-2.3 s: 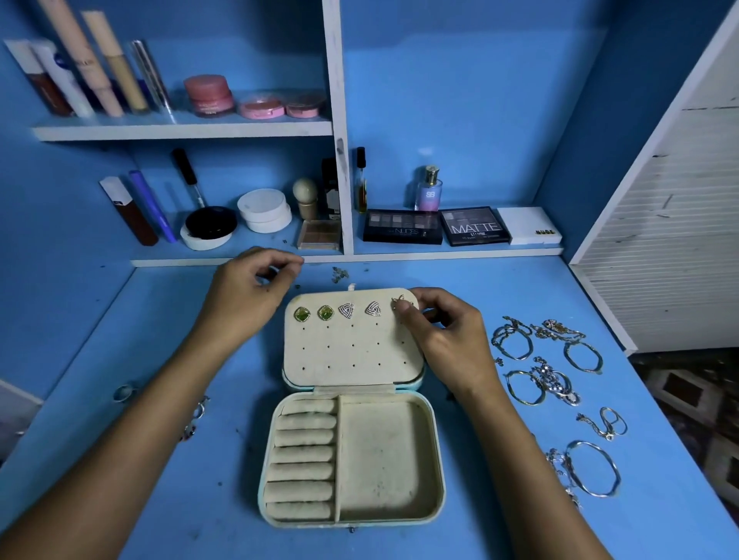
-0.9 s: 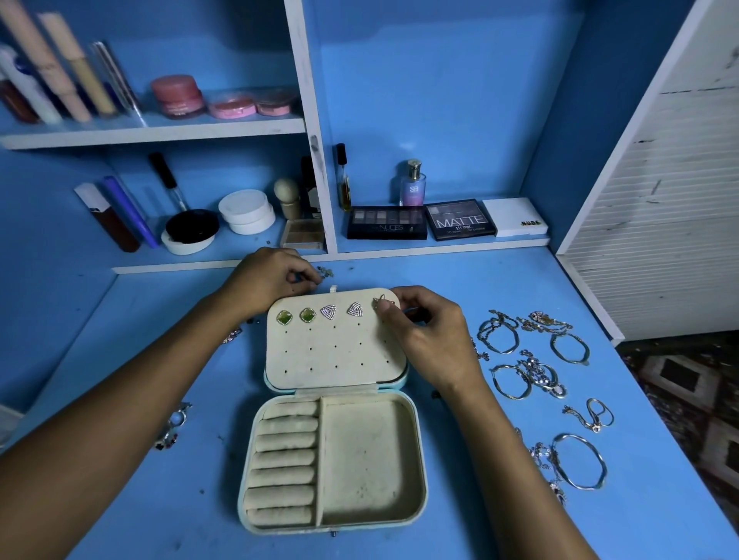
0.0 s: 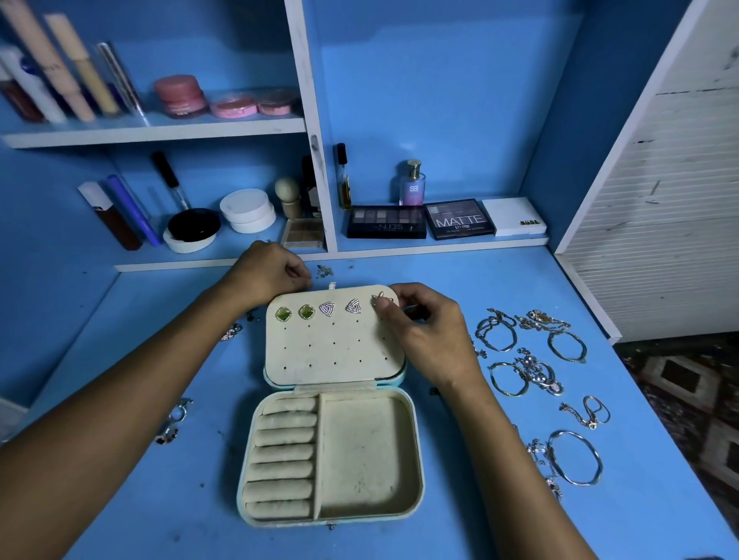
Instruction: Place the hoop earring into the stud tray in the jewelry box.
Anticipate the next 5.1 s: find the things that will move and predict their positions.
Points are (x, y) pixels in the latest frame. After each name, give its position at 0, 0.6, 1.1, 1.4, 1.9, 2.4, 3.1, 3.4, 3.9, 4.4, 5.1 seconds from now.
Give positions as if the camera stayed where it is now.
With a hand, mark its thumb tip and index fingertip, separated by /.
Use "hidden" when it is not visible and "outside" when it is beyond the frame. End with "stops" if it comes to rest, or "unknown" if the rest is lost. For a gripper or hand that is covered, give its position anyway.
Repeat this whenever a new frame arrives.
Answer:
jewelry box's hinged cream stud tray: (334, 336) (331, 335) (323, 370) (326, 397) (325, 421) (325, 426) (325, 428) (323, 429) (322, 431) (327, 402) (327, 340)
silver star-shaped stud earring: (382, 299) (382, 296) (391, 347) hidden hidden hidden hidden hidden hidden hidden (386, 303)
tiny earring back: hidden (305, 264) (332, 267) (349, 314) (390, 397) (398, 418) (398, 427) (394, 426) (394, 431) hidden hidden
left hand: (310, 287)/(308, 282) (303, 266)/(302, 269) (329, 272)/(327, 272) (347, 314)/(346, 315) (392, 400)/(397, 400) (402, 415)/(407, 418) (406, 425)/(411, 430) (398, 422)/(406, 427) (397, 430)/(402, 431) (327, 339)/(338, 346) (250, 294)/(279, 319)
right hand: (380, 297)/(382, 302) (380, 302)/(384, 294) (392, 364)/(394, 345) (400, 408)/(411, 384) (403, 425)/(411, 401) (404, 423)/(410, 401) (406, 423)/(410, 403) (405, 423)/(409, 403) (405, 421)/(407, 405) (401, 403)/(409, 383) (380, 323)/(389, 299)

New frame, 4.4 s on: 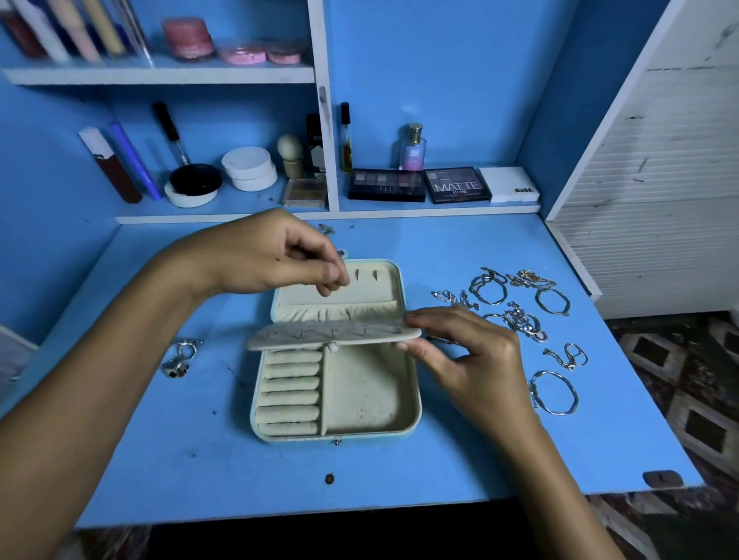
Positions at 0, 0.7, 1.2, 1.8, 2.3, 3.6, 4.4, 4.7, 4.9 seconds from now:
jewelry box's hinged cream stud tray: (335, 335) (334, 282) (338, 286) (340, 289) (334, 291) (321, 292) (337, 289) stops
silver star-shaped stud earring: (246, 236) (246, 236) (246, 236) (246, 236) (246, 236) (250, 209) (386, 240) (394, 261) (397, 270)
left hand: (336, 277)/(346, 284) (260, 239)/(287, 265) (271, 278)/(279, 280) (274, 284)/(281, 277) stops
right hand: (403, 335)/(410, 321) (385, 265)/(394, 243) (396, 261)/(389, 251) (391, 261)/(386, 264) (313, 215)/(306, 220) (257, 212)/(253, 204) (386, 244)/(383, 229) (393, 270)/(391, 247) (393, 277)/(398, 262)

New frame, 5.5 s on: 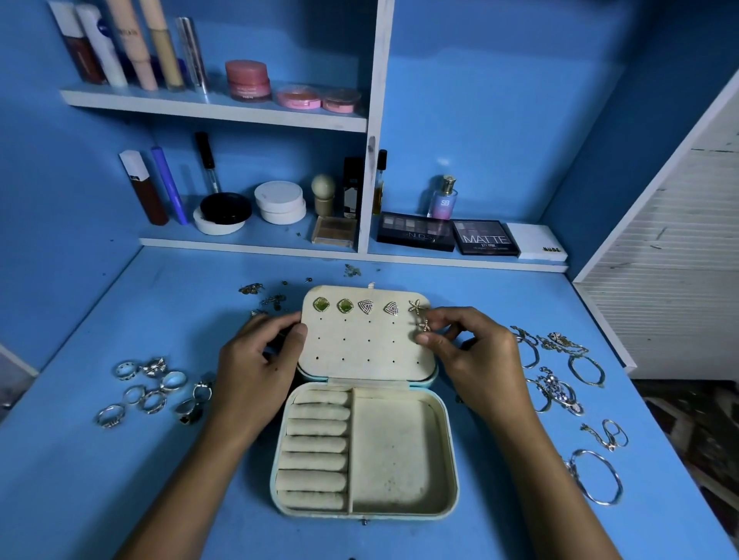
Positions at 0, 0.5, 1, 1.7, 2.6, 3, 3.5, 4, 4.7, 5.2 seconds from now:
jewelry box's hinged cream stud tray: (366, 334) (365, 334) (366, 333) (366, 335) (366, 338) (367, 337) (366, 337) (369, 334) (371, 346) (368, 395)
silver star-shaped stud earring: (424, 326) (419, 326) (417, 324) (415, 323) hidden hidden hidden hidden (435, 350) hidden
tiny earring back: hidden hidden hidden hidden hidden hidden (351, 286) (349, 270) (358, 251) (397, 302)
left hand: (299, 328)/(307, 314) (301, 328)/(309, 313) (301, 329)/(310, 313) (301, 321)/(308, 308) (350, 280)/(354, 266) (353, 284)/(359, 275) (352, 286)/(353, 283) (349, 270)/(349, 272) (357, 245)/(359, 251) (393, 302)/(393, 307)
right hand: (414, 336)/(423, 315) (409, 337)/(413, 314) (427, 317)/(434, 293) (416, 319)/(418, 304) (414, 318)/(417, 306) (414, 318)/(416, 307) (414, 319)/(416, 306) (416, 320)/(420, 303) (426, 349)/(447, 321) (440, 400)/(443, 378)

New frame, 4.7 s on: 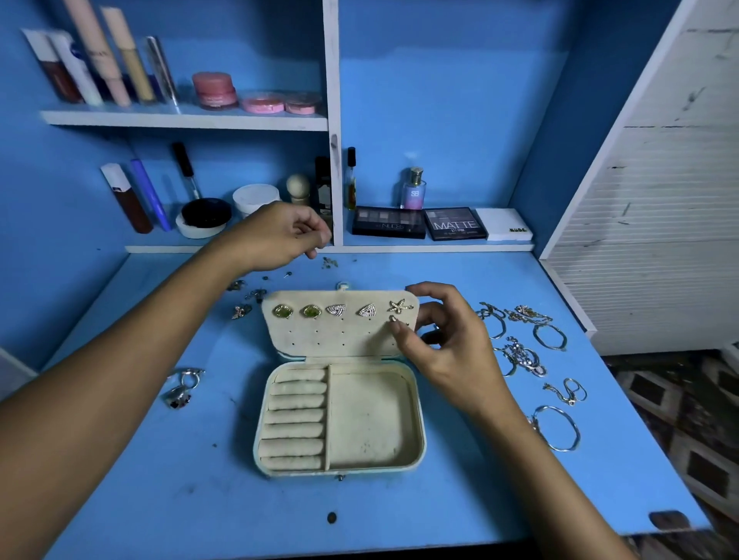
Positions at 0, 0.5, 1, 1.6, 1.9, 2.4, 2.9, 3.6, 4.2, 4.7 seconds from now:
jewelry box's hinged cream stud tray: (339, 323) (341, 369) (340, 382) (340, 387) (339, 388) (339, 387) (339, 388) (338, 388) (337, 391) (338, 373)
tiny earring back: (328, 240) (363, 283) (386, 341) (403, 365) (403, 369) (404, 373) (405, 376) (401, 377) (400, 383) hidden
left hand: (327, 235)/(329, 240) (359, 282)/(360, 288) (384, 342)/(388, 344) (402, 362)/(407, 363) (403, 364)/(408, 365) (406, 370)/(411, 371) (409, 373)/(410, 374) (403, 373)/(409, 377) (400, 380)/(408, 382) (353, 303)/(366, 305)
right hand: (390, 322)/(406, 295) (407, 367)/(410, 349) (404, 381)/(406, 360) (402, 384)/(404, 356) (403, 381)/(404, 356) (402, 384)/(401, 357) (400, 383)/(402, 357) (402, 383)/(402, 357) (402, 386)/(401, 359) (405, 375)/(408, 356)

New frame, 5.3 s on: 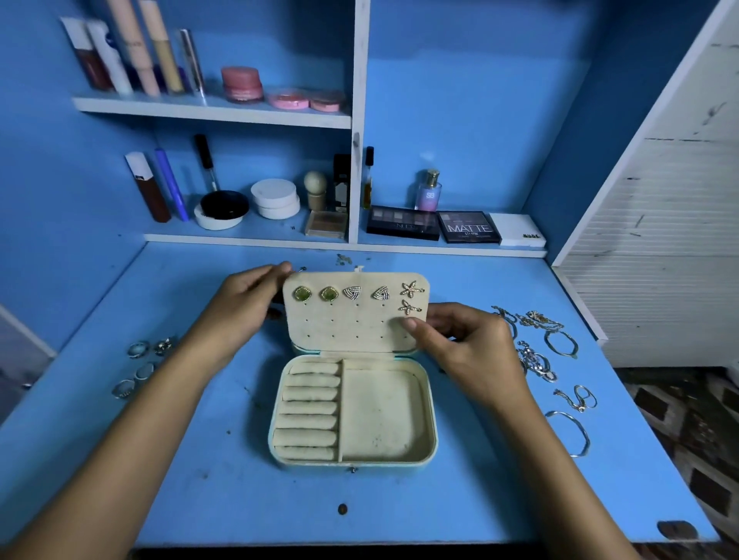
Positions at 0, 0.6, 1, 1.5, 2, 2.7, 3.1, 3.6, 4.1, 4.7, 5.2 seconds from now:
jewelry box's hinged cream stud tray: (356, 313) (355, 311) (357, 316) (356, 316) (353, 318) (331, 325) (331, 325) (350, 317) (356, 317) (356, 316) (354, 310)
small ornate gold-toned earring: (255, 302) (255, 302) (255, 302) (255, 302) (255, 302) (252, 304) (247, 300) (284, 249) (369, 269) (390, 301) (396, 313)
left hand: (286, 263)/(305, 281) (293, 311)/(298, 311) (297, 314)/(298, 309) (298, 315)/(298, 308) (300, 312)/(298, 307) (296, 312)/(300, 312) (296, 312)/(301, 313) (298, 311)/(298, 307) (298, 315)/(296, 307) (296, 316)/(298, 306) (296, 315)/(299, 299)
right hand: (409, 320)/(413, 315) (416, 320)/(407, 308) (416, 323)/(410, 317) (414, 276)/(410, 276) (312, 250)/(310, 249) (248, 301)/(242, 289) (249, 297)/(245, 295) (288, 250)/(288, 245) (371, 267)/(362, 258) (398, 299)/(394, 296) (395, 317)/(394, 314)

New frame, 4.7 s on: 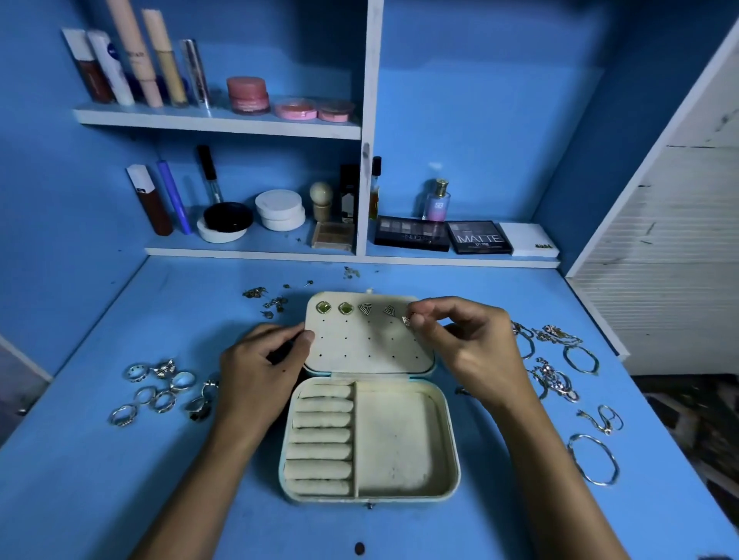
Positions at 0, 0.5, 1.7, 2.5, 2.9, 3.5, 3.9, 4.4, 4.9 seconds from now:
small ornate gold-toned earring: (406, 320) (412, 332) (402, 335) (393, 335) (392, 334) (391, 331) stops
right hand: (414, 318)/(411, 315) (411, 337)/(411, 334) (405, 338)/(401, 333) (399, 336)/(399, 332) (396, 329)/(418, 331) (394, 324)/(417, 319) (398, 325)/(417, 318) (395, 317)/(419, 312) (410, 317)/(427, 277)

